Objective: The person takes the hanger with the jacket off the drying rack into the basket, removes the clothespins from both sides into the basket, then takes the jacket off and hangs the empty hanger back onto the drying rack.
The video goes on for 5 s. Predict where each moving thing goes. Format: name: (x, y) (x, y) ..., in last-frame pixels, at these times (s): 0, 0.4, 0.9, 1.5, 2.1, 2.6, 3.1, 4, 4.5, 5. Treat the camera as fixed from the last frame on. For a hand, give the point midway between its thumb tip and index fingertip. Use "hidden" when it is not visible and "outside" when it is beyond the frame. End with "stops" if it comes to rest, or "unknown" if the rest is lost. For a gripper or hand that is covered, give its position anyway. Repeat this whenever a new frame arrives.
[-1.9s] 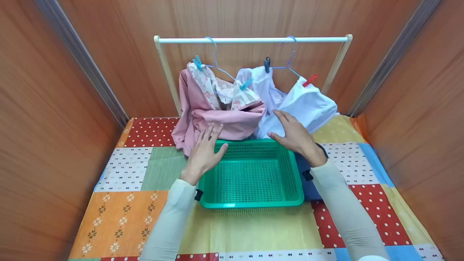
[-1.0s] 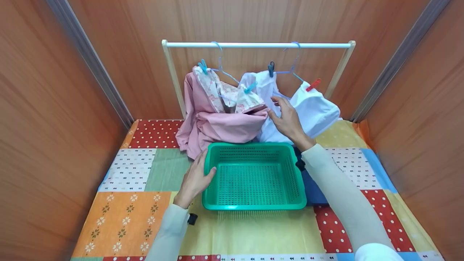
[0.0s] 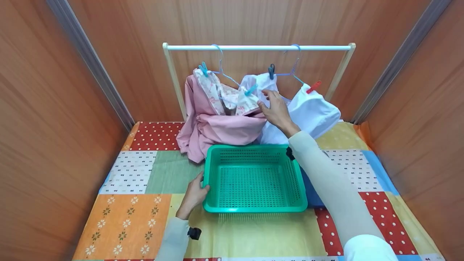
pink jacket with floral lining: (219, 118) (219, 118) (218, 118) (218, 118) (220, 115) (222, 115) (226, 118) (232, 126) (235, 132) (239, 134)
blue wire hanger: (221, 75) (222, 75) (221, 76) (222, 76) (227, 70) (232, 70) (240, 78) (254, 99) (257, 112) (258, 120)
turquoise clothespin: (251, 91) (251, 91) (250, 91) (251, 90) (257, 85) (265, 85) (274, 95) (286, 112) (291, 124) (294, 132)
turquoise clothespin: (204, 69) (204, 69) (204, 68) (204, 68) (207, 63) (209, 61) (216, 68) (225, 88) (229, 105) (233, 114)
right hand: (257, 96) (251, 97) (245, 97) (248, 99) (253, 94) (260, 95) (268, 102) (281, 120) (288, 132) (289, 139)

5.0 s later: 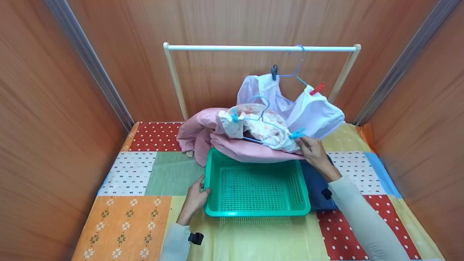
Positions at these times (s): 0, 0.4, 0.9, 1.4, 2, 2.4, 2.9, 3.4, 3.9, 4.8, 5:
pink jacket with floral lining: (241, 136) (242, 141) (244, 152) (244, 155) stops
blue wire hanger: (261, 123) (260, 132) (255, 147) (256, 153) stops
turquoise clothespin: (297, 134) (296, 142) (292, 151) (291, 155) stops
turquoise clothespin: (235, 116) (234, 127) (229, 145) (230, 153) stops
left hand: (204, 181) (204, 181) (204, 181) (204, 181) (196, 172) (209, 160) (216, 159) (216, 164) stops
right hand: (292, 141) (293, 151) (290, 160) (289, 166) (289, 167) (288, 167) (288, 166) (288, 166) (292, 162) (292, 154) (290, 154)

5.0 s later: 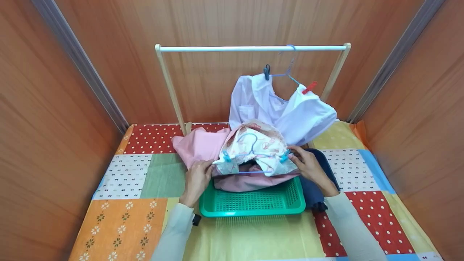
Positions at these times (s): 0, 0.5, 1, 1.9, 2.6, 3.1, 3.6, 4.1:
turquoise clothespin: (285, 156) (285, 156) (285, 157) (308, 153) (319, 159) (314, 166) (312, 173) (313, 182)
right hand: (285, 153) (286, 153) (286, 156) (303, 151) (312, 158) (309, 165) (309, 170) (309, 161)

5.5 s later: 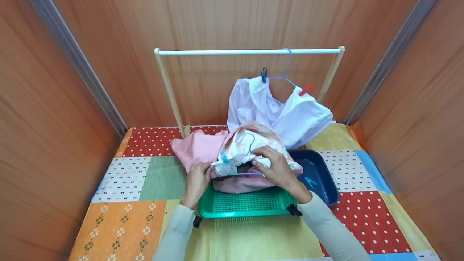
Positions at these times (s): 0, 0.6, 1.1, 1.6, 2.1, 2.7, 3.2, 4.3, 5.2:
turquoise clothespin: (225, 158) (225, 159) (224, 157) (225, 157) (224, 156) (225, 157) (229, 156) (251, 154) (294, 154)
right hand: (249, 158) (231, 156) (220, 154) (216, 155) (217, 159) (218, 158) (218, 158) (243, 154) (288, 153)

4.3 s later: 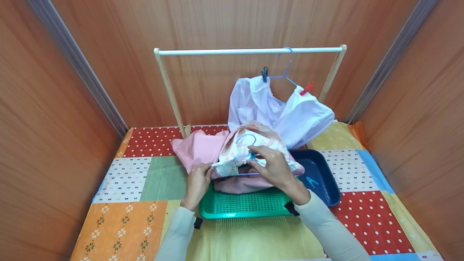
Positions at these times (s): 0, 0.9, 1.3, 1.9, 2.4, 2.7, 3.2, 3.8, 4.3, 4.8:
turquoise clothespin: (252, 155) (296, 154) (309, 153) (315, 156) (313, 159) (311, 162) (307, 171) (307, 176) (307, 176) hidden
right hand: (244, 155) (289, 153) (302, 152) (309, 153) (306, 158) (305, 160) (305, 164) (303, 158) (296, 156) (285, 155)

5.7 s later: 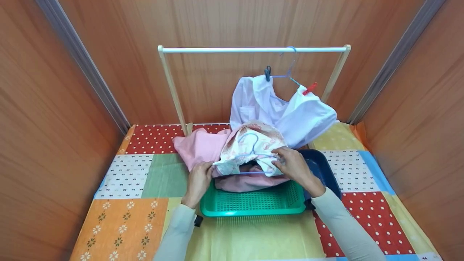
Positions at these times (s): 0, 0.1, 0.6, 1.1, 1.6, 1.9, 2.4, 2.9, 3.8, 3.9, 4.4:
right hand: (268, 157) (267, 158) (270, 160) (275, 160) (281, 161) (283, 162) (288, 161) (296, 160) (302, 156) stops

